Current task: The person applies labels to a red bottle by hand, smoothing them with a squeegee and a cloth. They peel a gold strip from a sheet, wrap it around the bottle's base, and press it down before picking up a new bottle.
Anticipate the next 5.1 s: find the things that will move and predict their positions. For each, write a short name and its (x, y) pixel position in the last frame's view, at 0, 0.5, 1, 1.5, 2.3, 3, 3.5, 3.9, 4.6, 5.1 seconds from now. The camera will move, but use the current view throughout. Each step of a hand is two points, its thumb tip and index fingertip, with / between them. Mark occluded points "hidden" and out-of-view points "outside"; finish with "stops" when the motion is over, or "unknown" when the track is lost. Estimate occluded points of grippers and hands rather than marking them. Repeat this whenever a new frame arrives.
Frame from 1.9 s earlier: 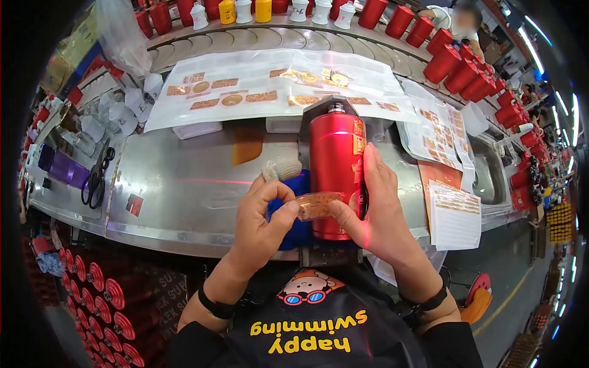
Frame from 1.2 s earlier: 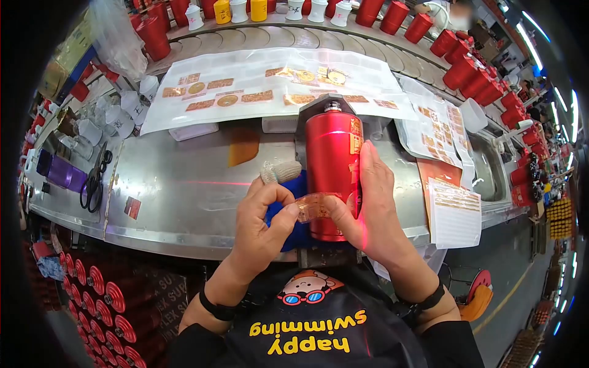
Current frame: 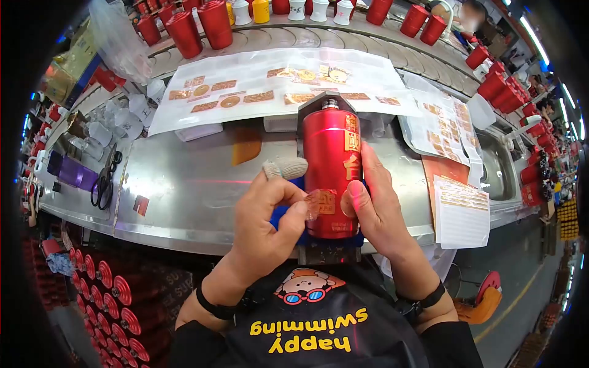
left hand: (297, 208)/(296, 204) (303, 203)/(306, 204) (287, 201)/(286, 203) (289, 201)/(288, 204) (295, 196)/(293, 201) (301, 201)/(296, 197) (320, 239)/(300, 181) (319, 206)/(304, 194) (326, 203)/(302, 189) (325, 197)/(304, 181)
right hand: (349, 187)/(366, 148) (348, 190)/(367, 149) (315, 204)/(361, 139) (322, 203)/(361, 139) (341, 189)/(359, 139) (327, 196)/(360, 139) (340, 195)/(364, 145) (340, 196)/(364, 144) (329, 204)/(365, 144) (340, 198)/(365, 145)

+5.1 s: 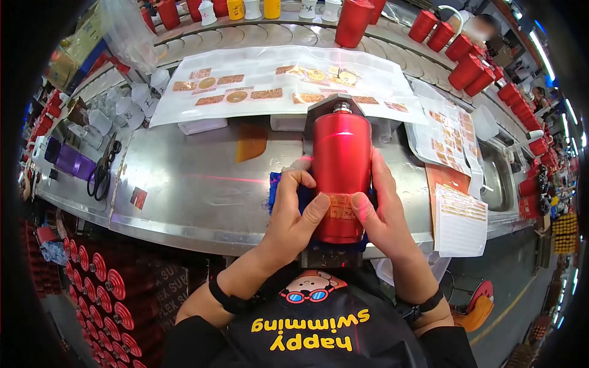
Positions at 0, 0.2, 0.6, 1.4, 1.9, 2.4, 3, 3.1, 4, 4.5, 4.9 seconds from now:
left hand: (333, 202)/(311, 184) (334, 206)/(310, 181) (331, 200)/(310, 181) (320, 201)/(309, 177) (329, 202)/(309, 169) (323, 199)/(312, 161) (322, 198)/(311, 162) (327, 210)/(310, 166) (335, 232)/(309, 172) (339, 238)/(328, 190) (335, 233)/(350, 201)
right hand: (347, 203)/(374, 151) (347, 203)/(375, 151) (349, 203)/(374, 151) (350, 202)/(373, 150) (355, 197)/(374, 151) (352, 199)/(374, 152) (358, 196)/(374, 152) (361, 195)/(375, 152) (366, 191)/(374, 152) stops

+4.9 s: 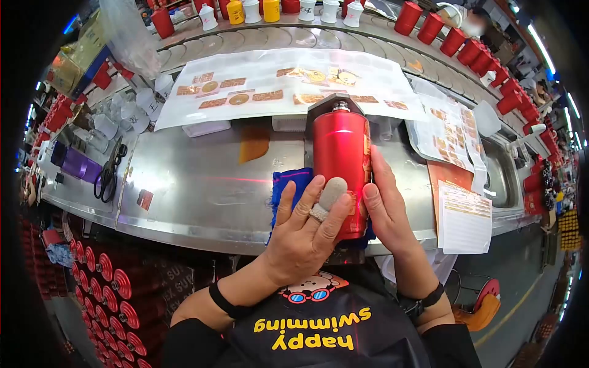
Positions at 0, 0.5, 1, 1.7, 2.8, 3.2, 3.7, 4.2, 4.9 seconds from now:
left hand: (336, 230)/(348, 197) (328, 236)/(337, 216) (342, 237)/(335, 195) (347, 245)/(317, 176) (341, 243)/(315, 181) (347, 250)/(337, 195) (346, 244)/(337, 195) (104, 292)/(177, 114) outside/(129, 367)

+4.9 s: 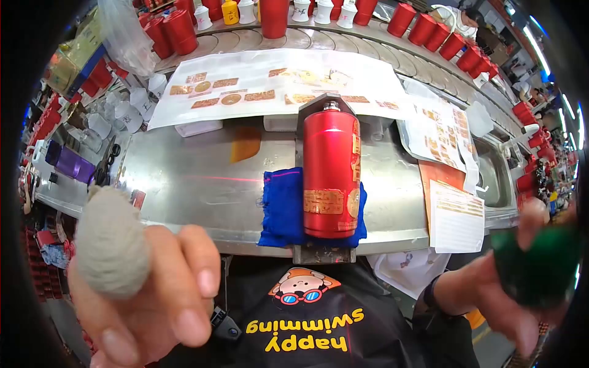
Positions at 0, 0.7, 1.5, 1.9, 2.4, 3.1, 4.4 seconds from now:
green squeegee: (536, 265) (557, 266) hidden hidden hidden hidden (552, 283)
left hand: outside/(120, 359) (284, 366)/(293, 330) unknown

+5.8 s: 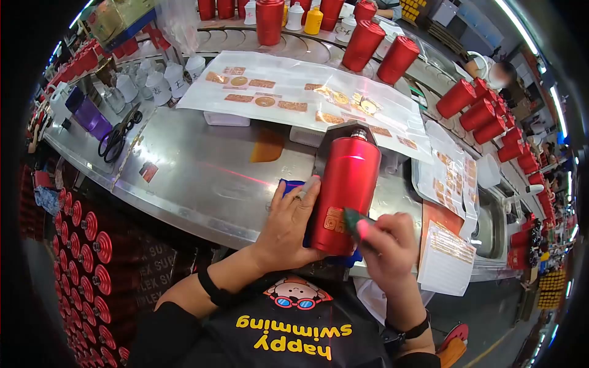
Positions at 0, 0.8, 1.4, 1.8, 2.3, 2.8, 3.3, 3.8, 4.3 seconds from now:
green squeegee: (356, 225) (349, 233) (370, 234) (374, 233) (380, 244) (374, 256) (355, 244) (374, 256) (372, 257)
left hand: (332, 253)/(318, 182) (332, 254)/(320, 183) (333, 254)/(324, 194) (319, 232)/(319, 189) (332, 256)/(334, 203) (323, 245)/(319, 194) (311, 235)/(312, 211) (308, 239)/(329, 236) (309, 240)/(325, 238)
right hand: (359, 239)/(360, 224) (352, 228)/(359, 220) (375, 221)/(373, 218) (379, 221)/(377, 218) (382, 239)/(384, 232) (373, 253)/(375, 240) (354, 246)/(356, 226) (375, 249)/(375, 231) (373, 250)/(373, 231)

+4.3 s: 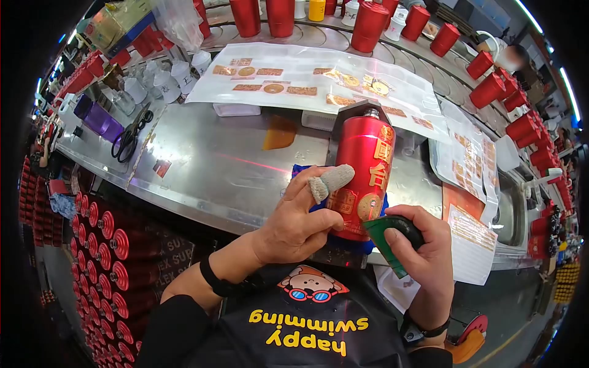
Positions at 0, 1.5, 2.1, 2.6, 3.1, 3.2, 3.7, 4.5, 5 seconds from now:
left hand: (323, 225)/(340, 222) (322, 229)/(344, 229) (320, 227)/(334, 229) (336, 226)/(338, 202) (336, 222)/(340, 200) (335, 224)/(339, 202) (334, 227)/(341, 195) (343, 244)/(329, 182) (348, 230)/(361, 222)
right hand: (390, 234)/(390, 214) (389, 236)/(389, 217) (390, 238)/(391, 217) (389, 239)/(390, 219) (391, 239)/(392, 219) (391, 239)/(392, 219) (393, 239)/(394, 220) (398, 241)/(397, 227) (398, 242)/(398, 225)

